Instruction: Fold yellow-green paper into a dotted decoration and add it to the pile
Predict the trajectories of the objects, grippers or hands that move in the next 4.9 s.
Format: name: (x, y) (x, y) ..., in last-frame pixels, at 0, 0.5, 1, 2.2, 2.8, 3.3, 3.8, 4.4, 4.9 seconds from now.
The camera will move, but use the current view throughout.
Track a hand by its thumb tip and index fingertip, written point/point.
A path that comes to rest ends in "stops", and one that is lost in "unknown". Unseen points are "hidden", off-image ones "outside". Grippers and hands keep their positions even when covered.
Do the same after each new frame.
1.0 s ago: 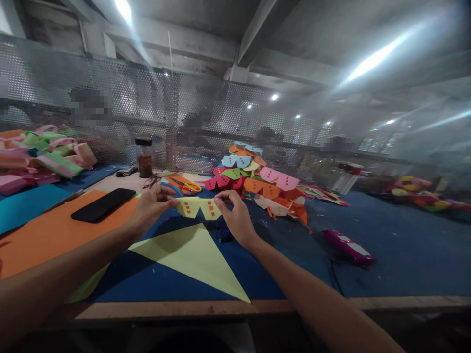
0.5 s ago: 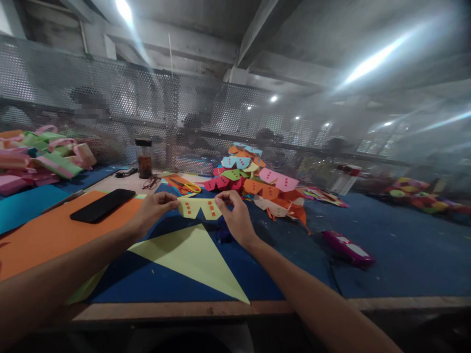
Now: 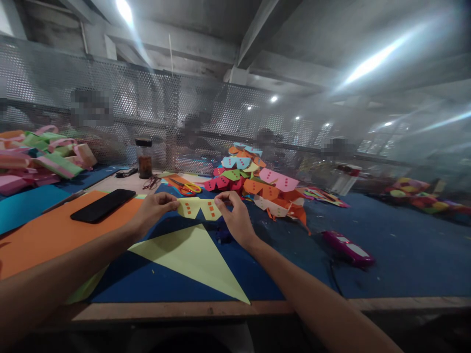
yellow-green paper decoration with orange dots: (199, 208) (198, 208) (199, 208) (203, 201) (234, 176) (275, 156) (284, 166) (281, 167) (279, 170)
right hand: (218, 198)/(216, 201) (218, 199)/(216, 201) (217, 199)/(216, 202) (222, 193)/(221, 195) (250, 172)/(250, 174) (288, 151)/(288, 154) (296, 161)/(301, 159) (293, 161)/(298, 160) (285, 163)/(290, 160)

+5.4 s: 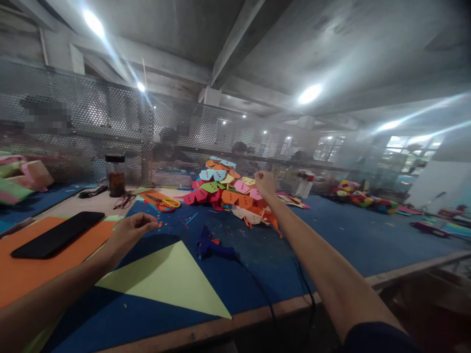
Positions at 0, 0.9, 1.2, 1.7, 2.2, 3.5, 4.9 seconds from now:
left hand: (161, 222)/(156, 224) (148, 220)/(151, 220) (156, 229)/(162, 224) (155, 225)/(159, 224) (154, 226)/(156, 221) (122, 225)/(136, 221) (123, 225)/(138, 220)

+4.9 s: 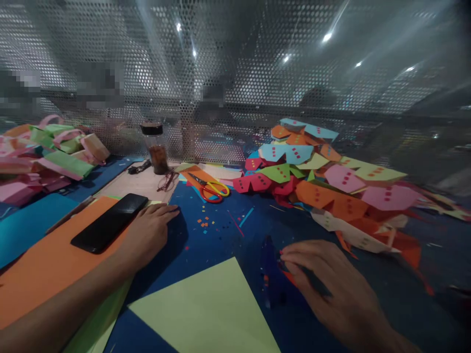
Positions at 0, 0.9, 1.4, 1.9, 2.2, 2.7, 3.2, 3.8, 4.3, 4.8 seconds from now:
blue hot glue gun: (278, 278) (278, 278) (278, 278) (278, 278) (278, 278) (278, 278) (278, 278) (283, 286) (288, 293) (331, 300)
left hand: (164, 223)/(180, 214) (166, 223)/(184, 218) (175, 219)/(178, 217) (176, 221)/(177, 219) (177, 220)/(178, 220) (181, 221)/(180, 222) (179, 217)/(177, 220) (181, 218)/(178, 222) (183, 224)/(179, 228) (185, 225)/(180, 227)
right hand: (291, 261)/(284, 263) (285, 284)/(277, 286) (282, 287)/(275, 290) (283, 290)/(276, 293) (280, 291)/(274, 292) (252, 256)/(249, 256) (218, 200)/(219, 198) (212, 274)/(208, 260) (293, 305)/(289, 285) (341, 310)/(334, 292)

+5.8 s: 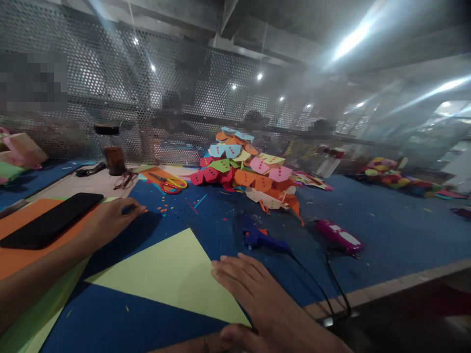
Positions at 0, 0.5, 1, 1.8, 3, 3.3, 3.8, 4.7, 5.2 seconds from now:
yellow-green paper triangle: (175, 277) (177, 277) (177, 277) (178, 270) (189, 277) (188, 279) stops
right hand: (223, 336)/(213, 275) (221, 331)/(209, 286) (224, 319)/(212, 288) (229, 289)/(215, 284) (219, 305)/(211, 298) (211, 307)/(204, 308) (186, 313)/(187, 317) (187, 307)/(188, 314) (190, 306)/(191, 312)

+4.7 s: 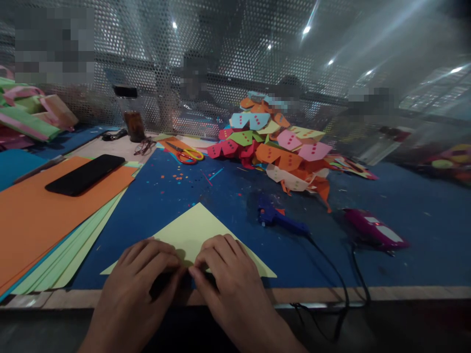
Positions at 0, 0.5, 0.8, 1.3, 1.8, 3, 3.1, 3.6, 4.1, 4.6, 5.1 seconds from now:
left hand: (179, 265)/(180, 270) (179, 263)/(177, 271) (179, 262)/(177, 269) (180, 264)/(177, 269) (180, 265)/(176, 270) (182, 267)/(175, 270) (182, 267)/(176, 270) (180, 267)/(179, 269) (177, 265)/(176, 267) (172, 267)/(168, 266) (164, 268)/(162, 263)
right hand: (196, 265)/(196, 270) (199, 264)/(200, 269) (206, 263)/(205, 269) (222, 264)/(222, 271) (238, 264)/(237, 269) (275, 264)/(272, 271) (272, 265)/(270, 265) (199, 265)/(200, 268) (202, 264)/(202, 270) stops

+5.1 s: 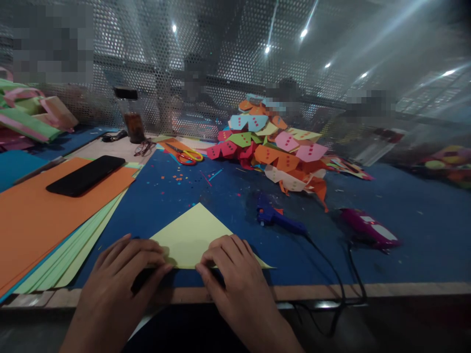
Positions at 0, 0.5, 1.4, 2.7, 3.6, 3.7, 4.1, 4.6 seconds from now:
yellow-green paper triangle: (197, 239) (197, 240) (194, 237) (193, 201) (191, 207) (191, 206) (191, 203) (191, 201)
left hand: (165, 267)/(163, 262) (158, 266)/(153, 262) (150, 263)/(145, 261) (165, 214)/(162, 225) (157, 215)/(165, 224) (158, 214)/(167, 222) (163, 216)/(165, 220) (167, 211)/(163, 220)
right hand: (203, 262)/(203, 268) (204, 261)/(203, 267) (186, 265)/(189, 267) (184, 225)/(190, 220) (183, 226)/(187, 225) (184, 221)/(187, 222) stops

